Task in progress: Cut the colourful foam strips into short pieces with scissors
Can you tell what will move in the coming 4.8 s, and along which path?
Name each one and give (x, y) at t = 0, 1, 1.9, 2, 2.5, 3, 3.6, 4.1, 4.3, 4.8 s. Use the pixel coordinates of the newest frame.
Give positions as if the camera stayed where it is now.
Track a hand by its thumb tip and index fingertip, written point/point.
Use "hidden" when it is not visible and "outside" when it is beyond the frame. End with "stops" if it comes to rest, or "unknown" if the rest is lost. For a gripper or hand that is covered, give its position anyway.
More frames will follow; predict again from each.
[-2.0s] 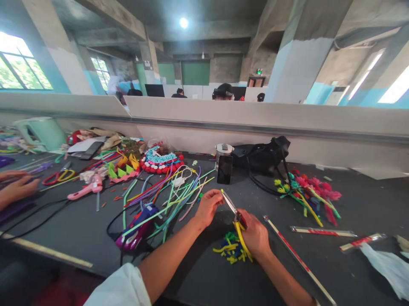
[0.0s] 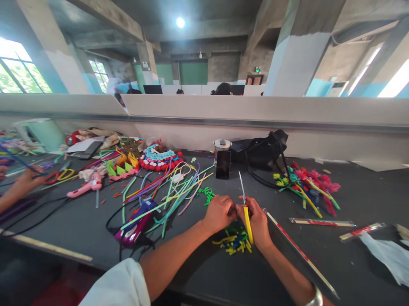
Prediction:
yellow-handled scissors: (245, 208) (248, 208) (234, 213) stops
left hand: (234, 210)/(233, 211) (234, 210)/(236, 211) (217, 191)/(216, 191) (218, 192)/(217, 192) (218, 192)/(217, 193) (218, 192)/(217, 192) (218, 194)/(218, 193) stops
right hand: (239, 207)/(240, 200) (240, 207)/(242, 198) (231, 213)/(232, 207) (231, 213)/(233, 207) stops

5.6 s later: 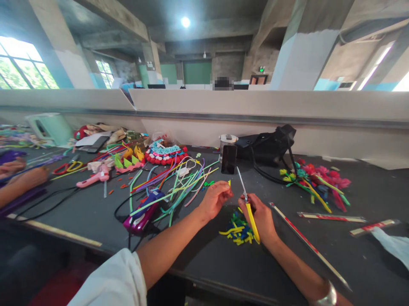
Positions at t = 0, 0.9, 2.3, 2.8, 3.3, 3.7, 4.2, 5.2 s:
yellow-handled scissors: (247, 203) (257, 198) (253, 194) (253, 193) (259, 189) (256, 191) (254, 198) (258, 196)
short yellow strip piece: (229, 183) (240, 210) (240, 210) (240, 210) hidden hidden hidden (245, 203)
left hand: (230, 188)/(229, 190) (213, 186)/(215, 182) unknown
right hand: (242, 202)/(241, 201) (249, 196)/(251, 194) (253, 198)/(254, 191) (253, 198)/(254, 191) (260, 197)/(260, 189) (255, 196)/(257, 190) (247, 199)/(248, 191) (250, 198)/(251, 190)

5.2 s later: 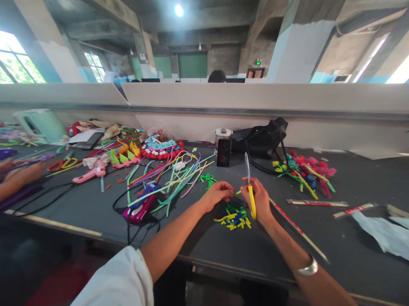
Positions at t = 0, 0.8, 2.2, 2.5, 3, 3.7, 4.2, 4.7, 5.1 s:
yellow-handled scissors: (250, 186) (237, 192) (234, 195) (236, 194) (233, 195) (239, 193) (250, 189) (250, 190) (247, 191)
short yellow strip piece: (238, 193) (217, 169) (218, 170) (216, 170) (217, 170) (220, 172) (234, 190) (237, 193) (234, 189)
left hand: (236, 193)/(234, 192) (219, 175)/(218, 175) (220, 175)/(218, 175) (218, 175)/(217, 175) (219, 175)/(218, 174) (221, 177)/(220, 178) (233, 193)/(231, 193) (237, 195)/(237, 194) (236, 197)/(235, 198)
right hand: (242, 188)/(243, 180) (236, 193)/(237, 187) (236, 198)/(232, 194) (235, 196)/(234, 191) (234, 197)/(233, 191) (236, 193)/(235, 191) (240, 189)/(241, 184) stops

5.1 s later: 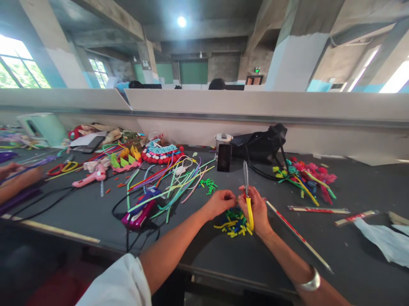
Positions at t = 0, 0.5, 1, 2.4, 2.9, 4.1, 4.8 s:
yellow-handled scissors: (248, 196) (247, 197) (247, 196) (235, 202) (234, 202) (243, 199) (235, 202)
short yellow strip piece: (236, 194) (232, 189) (228, 184) (219, 175) (219, 176) (226, 183) (225, 181)
left hand: (237, 203)/(236, 204) (237, 204)/(237, 205) (228, 188)/(228, 189) (220, 180)/(220, 182) (221, 180)/(220, 182) (226, 187)/(225, 188) (226, 186)/(225, 187)
right hand: (242, 196)/(241, 189) (242, 197)/(240, 190) (240, 196)/(240, 190) (235, 205)/(232, 200) (235, 206)/(232, 201) (239, 199)/(238, 196) (235, 205)/(232, 199)

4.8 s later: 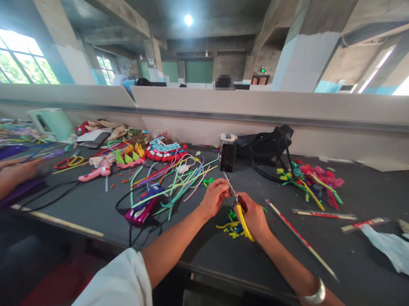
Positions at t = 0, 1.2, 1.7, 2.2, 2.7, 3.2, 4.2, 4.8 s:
yellow-handled scissors: (238, 202) (253, 197) (255, 197) (254, 197) (241, 199) (238, 201) stops
short yellow strip piece: (228, 181) hidden (242, 202) (235, 190) (228, 178) stops
left hand: (230, 186)/(228, 187) (239, 201)/(238, 202) (244, 205)/(242, 205) (240, 205)/(240, 205) (229, 184)/(228, 187) stops
right hand: (238, 206)/(235, 200) (243, 196)/(244, 191) (248, 197)/(247, 190) (247, 198)/(247, 191) (241, 203)/(239, 195) (240, 205)/(236, 197) stops

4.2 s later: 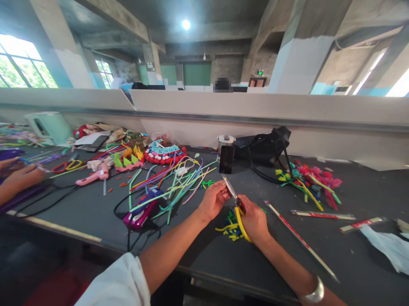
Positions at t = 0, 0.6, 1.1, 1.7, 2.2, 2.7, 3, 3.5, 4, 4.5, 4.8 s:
yellow-handled scissors: (237, 203) (237, 204) (237, 203) (237, 202) (236, 204) (240, 202) (253, 199) (251, 198) (251, 197) (240, 200) (235, 203)
short yellow strip piece: (225, 179) (225, 179) (224, 179) (225, 180) (225, 180) (225, 180) (237, 193) (241, 201) (233, 191) (225, 180) (221, 180)
left hand: (227, 184)/(225, 190) (227, 184)/(226, 189) (227, 184)/(226, 188) (226, 183)/(225, 188) (227, 184)/(226, 189) (226, 184)/(224, 189) (236, 196)/(235, 198) (239, 204)/(240, 205) (239, 207)/(241, 209) (226, 184)/(225, 188) (223, 183)/(222, 185)
right hand: (240, 207)/(236, 201) (240, 208)/(235, 201) (240, 208)/(236, 199) (240, 207)/(236, 199) (239, 209)/(235, 201) (240, 205)/(238, 200) (244, 198)/(245, 191) (244, 198)/(246, 190) (245, 199)/(245, 191) (238, 202)/(239, 196) (238, 207)/(235, 199)

